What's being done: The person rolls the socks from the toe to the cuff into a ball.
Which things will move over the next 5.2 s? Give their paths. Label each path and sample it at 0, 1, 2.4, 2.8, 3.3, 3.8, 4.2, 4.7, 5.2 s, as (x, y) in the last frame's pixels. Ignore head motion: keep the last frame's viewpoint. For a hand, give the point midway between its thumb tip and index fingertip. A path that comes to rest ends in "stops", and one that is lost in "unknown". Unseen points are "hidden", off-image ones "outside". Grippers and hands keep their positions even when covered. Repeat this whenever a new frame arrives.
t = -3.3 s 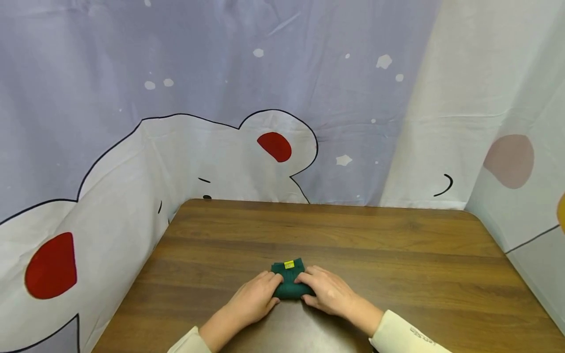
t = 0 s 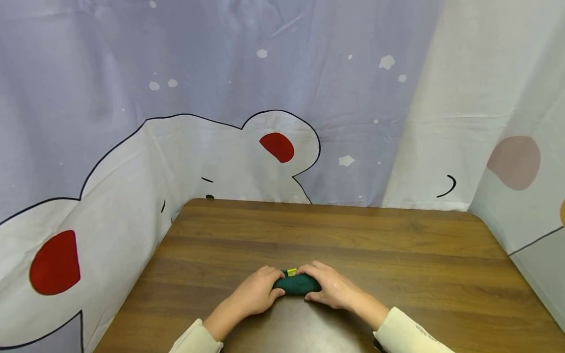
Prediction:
dark green pair of socks: (296, 282) (295, 281) (294, 277) (294, 274) (294, 272) (294, 273) (293, 276) (296, 275) (304, 274)
left hand: (282, 283) (281, 280) (283, 271) (284, 269) (284, 270) (283, 274) (282, 278) (283, 276) (295, 272)
right hand: (297, 283) (296, 279) (296, 273) (295, 271) (295, 270) (296, 272) (298, 277) (299, 274) (305, 273)

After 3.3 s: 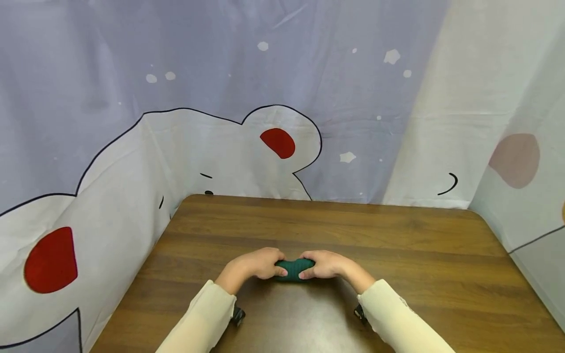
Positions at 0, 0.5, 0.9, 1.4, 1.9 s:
left hand: (284, 267) (283, 272) (283, 276) (284, 274) (296, 270)
right hand: (295, 268) (296, 270) (298, 275) (300, 271) (306, 271)

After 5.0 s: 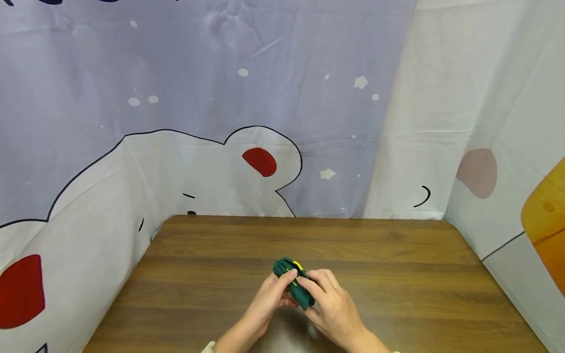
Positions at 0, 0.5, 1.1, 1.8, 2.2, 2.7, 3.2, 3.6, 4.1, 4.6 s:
dark green pair of socks: (295, 281) (296, 282) (299, 288) (302, 289) (308, 291) (309, 296) (305, 284) (300, 281) (292, 272) (292, 270)
left hand: (295, 271) (296, 274) (300, 281) (300, 287) (301, 292) (295, 309) (298, 278) (295, 270) (287, 263) (288, 260)
right hand: (299, 288) (288, 300) (304, 288) (313, 272) (316, 270) (306, 279) (296, 268) (294, 267) (302, 265) (300, 271)

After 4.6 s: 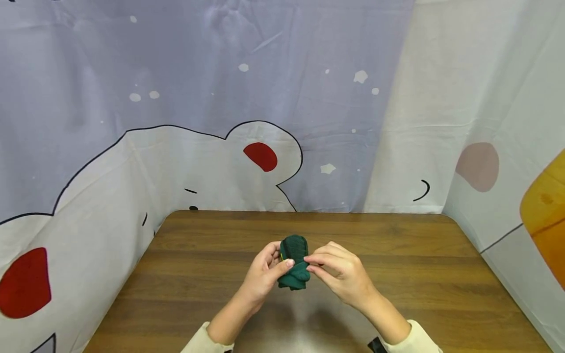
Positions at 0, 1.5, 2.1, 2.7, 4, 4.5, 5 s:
dark green pair of socks: (294, 262) (301, 245) (305, 246) (306, 257) (307, 262) stops
left hand: (290, 253) (291, 241) (296, 240) (298, 248) (297, 250) stops
right hand: (302, 262) (315, 266) (310, 273) (308, 248) (310, 250) stops

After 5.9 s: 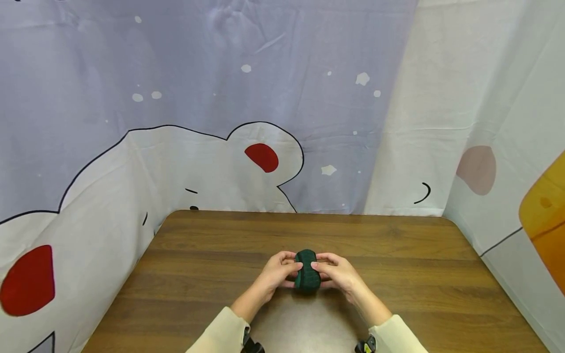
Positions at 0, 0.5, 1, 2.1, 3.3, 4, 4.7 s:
dark green pair of socks: (307, 272) (307, 275) (306, 277) (306, 280) stops
left hand: (298, 259) (298, 261) (297, 263) (297, 269) (299, 271) (297, 269) (287, 267)
right hand: (310, 259) (309, 261) (309, 263) (307, 268) (309, 271) (312, 269) (322, 266)

